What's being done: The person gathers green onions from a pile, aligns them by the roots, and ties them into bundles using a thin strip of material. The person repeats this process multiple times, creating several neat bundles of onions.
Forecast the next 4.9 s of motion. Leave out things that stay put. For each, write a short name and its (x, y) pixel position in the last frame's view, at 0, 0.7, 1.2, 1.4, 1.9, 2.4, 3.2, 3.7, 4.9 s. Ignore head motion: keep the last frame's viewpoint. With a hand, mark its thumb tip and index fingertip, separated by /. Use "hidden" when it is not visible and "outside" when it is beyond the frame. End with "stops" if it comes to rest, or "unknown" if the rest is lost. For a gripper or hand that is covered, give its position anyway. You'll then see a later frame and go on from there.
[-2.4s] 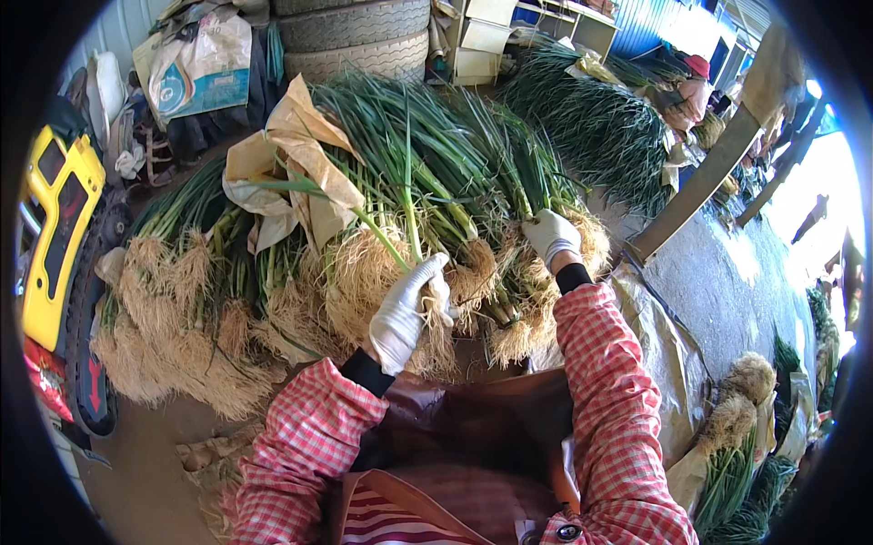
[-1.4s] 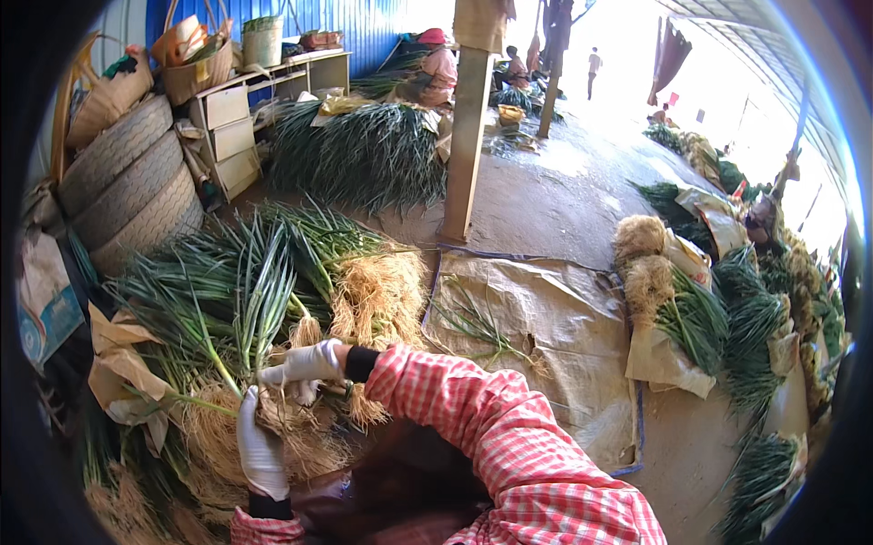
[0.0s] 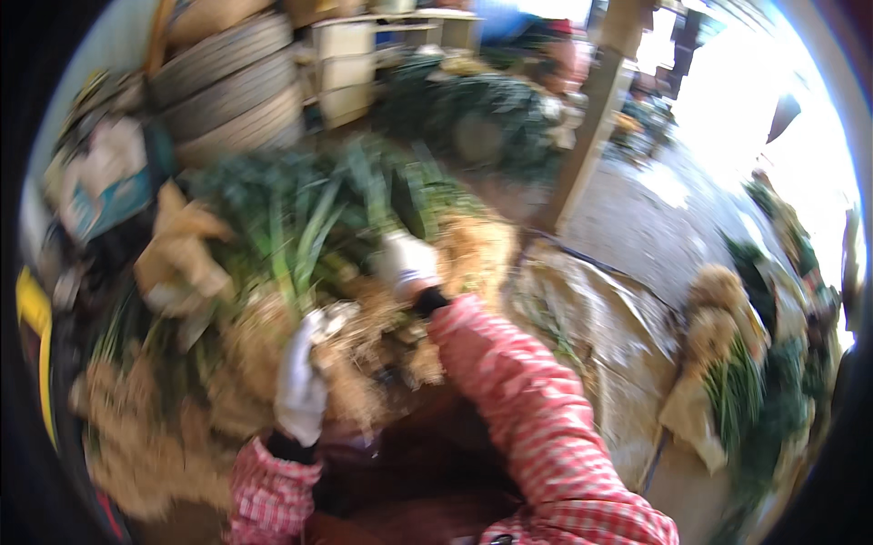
bunch of green onions: (296, 286) (318, 303) (321, 303) (315, 302) (305, 294) (325, 304) (302, 296) (301, 291) (341, 293)
left hand: (321, 361)/(311, 322) (342, 324)/(355, 325) (348, 327)/(358, 329) (337, 322)/(344, 325) (324, 309)/(333, 309) (343, 326)/(361, 327) (306, 319)/(325, 319) (309, 317)/(322, 319) (352, 327)/(358, 331)
right hand: (375, 257)/(387, 249) (317, 279)/(316, 288) (347, 278)/(337, 269) (332, 283)/(344, 279) (429, 188)/(413, 201) (344, 253)/(326, 271) (330, 295)/(331, 305) (328, 362)/(337, 373) (332, 261)/(350, 269)

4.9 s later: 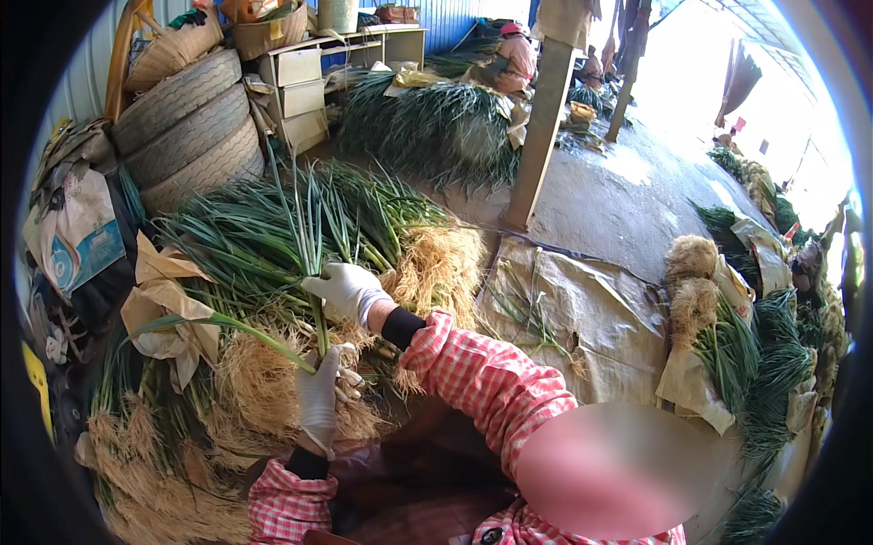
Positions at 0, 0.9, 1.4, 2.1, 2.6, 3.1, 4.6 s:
bunch of green onions: (319, 320) (297, 324) (296, 331) (283, 317) (286, 331) (286, 319) (178, 293)
left hand: (335, 350)/(342, 353) (314, 354)/(324, 358) (309, 355)/(320, 355) (270, 361)/(285, 344) (288, 373)/(305, 360) (301, 336)/(317, 341) (182, 335)/(200, 318)
right hand: (306, 290)/(325, 296) (299, 306)/(300, 320) (299, 311)/(316, 314) (281, 371)/(297, 362) (289, 398)/(287, 399) (383, 366)/(370, 370) unknown

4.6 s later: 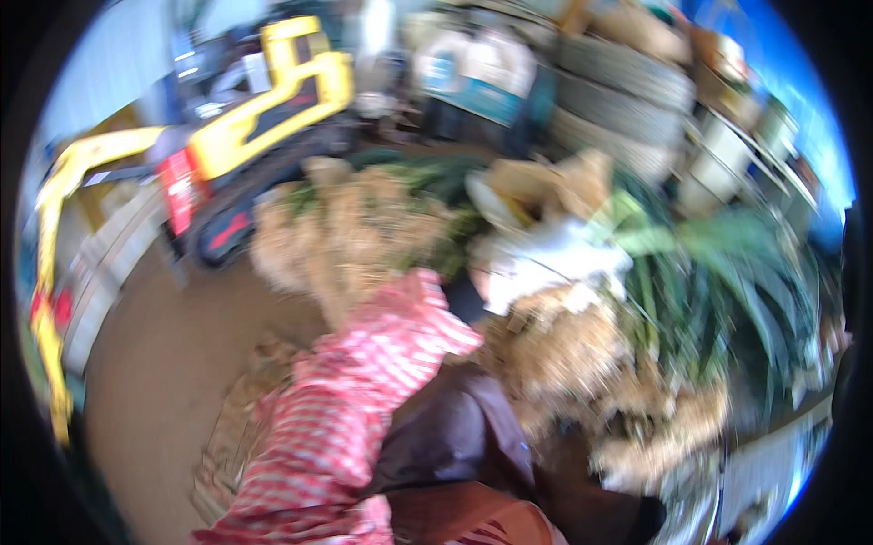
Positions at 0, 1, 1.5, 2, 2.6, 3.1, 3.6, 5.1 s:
bunch of green onions: (634, 245) (623, 343) (627, 351) (622, 333) (625, 337) (626, 342) (627, 340) (633, 348)
left hand: (610, 269)/(622, 274) (634, 378)/(640, 388) (639, 391)/(642, 395) (626, 365)/(634, 372) (630, 384)/(631, 391) (626, 387)/(630, 391) (629, 362)/(637, 366) (635, 361)/(634, 365)

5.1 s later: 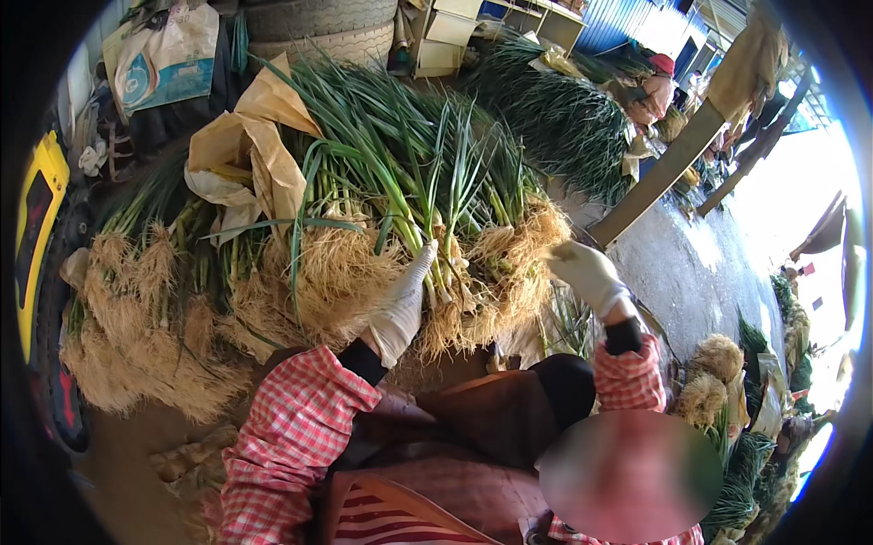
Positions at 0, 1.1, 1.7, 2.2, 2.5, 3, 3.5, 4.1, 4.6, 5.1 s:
bunch of green onions: (419, 229) (415, 225) (413, 236) (412, 230) (416, 219) (408, 217) (419, 217) (432, 219) (426, 215) (408, 194)
thin green onion: hidden hidden hidden hidden hidden hidden hidden hidden (453, 184) (635, 296)
left hand: (426, 243)/(436, 243) (441, 262)/(456, 261) (448, 279)/(449, 276) (440, 269)/(449, 268) (434, 247)/(447, 258) (434, 251)/(447, 257) (451, 270)/(451, 275) (446, 255)/(458, 258) (430, 249)/(453, 259) (425, 227)/(446, 235)
right hand: (544, 262)/(547, 254) (554, 228)/(558, 236) (437, 216)/(450, 229) (436, 218)/(438, 227) (475, 208)/(465, 218) (616, 226)/(603, 224) (401, 223)/(428, 213) (435, 198)/(436, 205) (458, 190)/(456, 198) (645, 276)/(645, 277)

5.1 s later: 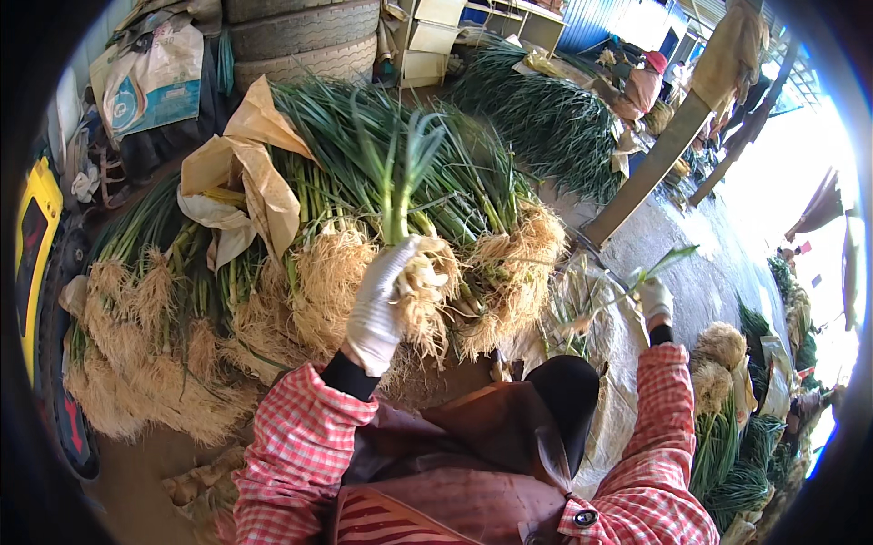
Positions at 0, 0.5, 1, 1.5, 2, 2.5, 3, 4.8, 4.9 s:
bunch of green onions: (396, 211) (385, 228) (408, 221) (414, 225) (385, 225) (402, 240) (407, 243) (413, 252) (413, 253)
thin green onion: (630, 290) (601, 285) stops
single green onion: hidden hidden hidden (510, 195) (487, 227) (451, 232) (442, 234) hidden hidden
left hand: (415, 243)/(436, 249) (414, 254)/(428, 250) (434, 260)/(448, 262) (435, 255)/(445, 254) (419, 253)/(439, 259) (419, 262)/(435, 265) (425, 274)/(433, 272) (446, 292)/(454, 294) (443, 288)/(447, 288)
right hand: (639, 270)/(638, 270) (510, 208)/(441, 231) (469, 234)/(407, 262) (500, 204)/(450, 217) (482, 248)/(500, 252) (438, 291)/(441, 284) (459, 256)/(464, 287) (430, 227)/(423, 250) (432, 241)/(437, 257)

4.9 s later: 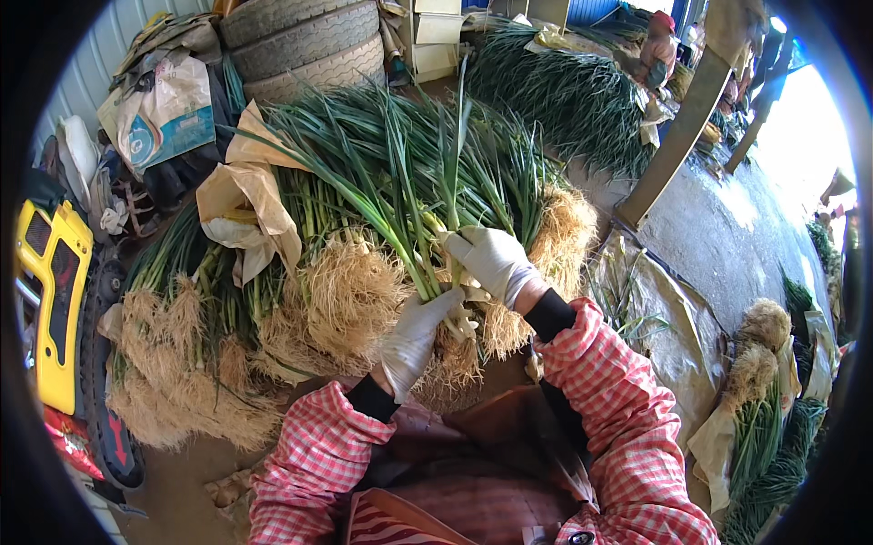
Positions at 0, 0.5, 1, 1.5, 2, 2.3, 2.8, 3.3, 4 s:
bunch of green onions: (426, 256) (405, 247) (401, 245) (398, 239) (403, 240) (399, 242) (411, 251) (392, 242) (387, 248)
left hand: (457, 291)/(464, 290) (417, 275)/(436, 279) (413, 258)/(432, 264) (405, 253)/(418, 262) (432, 266)/(451, 272) (432, 270)/(458, 277) (439, 284)/(470, 282) (420, 268)/(440, 263) (420, 273)/(446, 273)
right hand: (444, 242)/(455, 257) (431, 270)/(436, 287) (448, 266)/(457, 280) (443, 309)/(446, 308) (660, 288)/(661, 284) (541, 230)/(531, 244) (447, 207)/(441, 219) (488, 192)/(482, 199) (512, 239)/(528, 234)

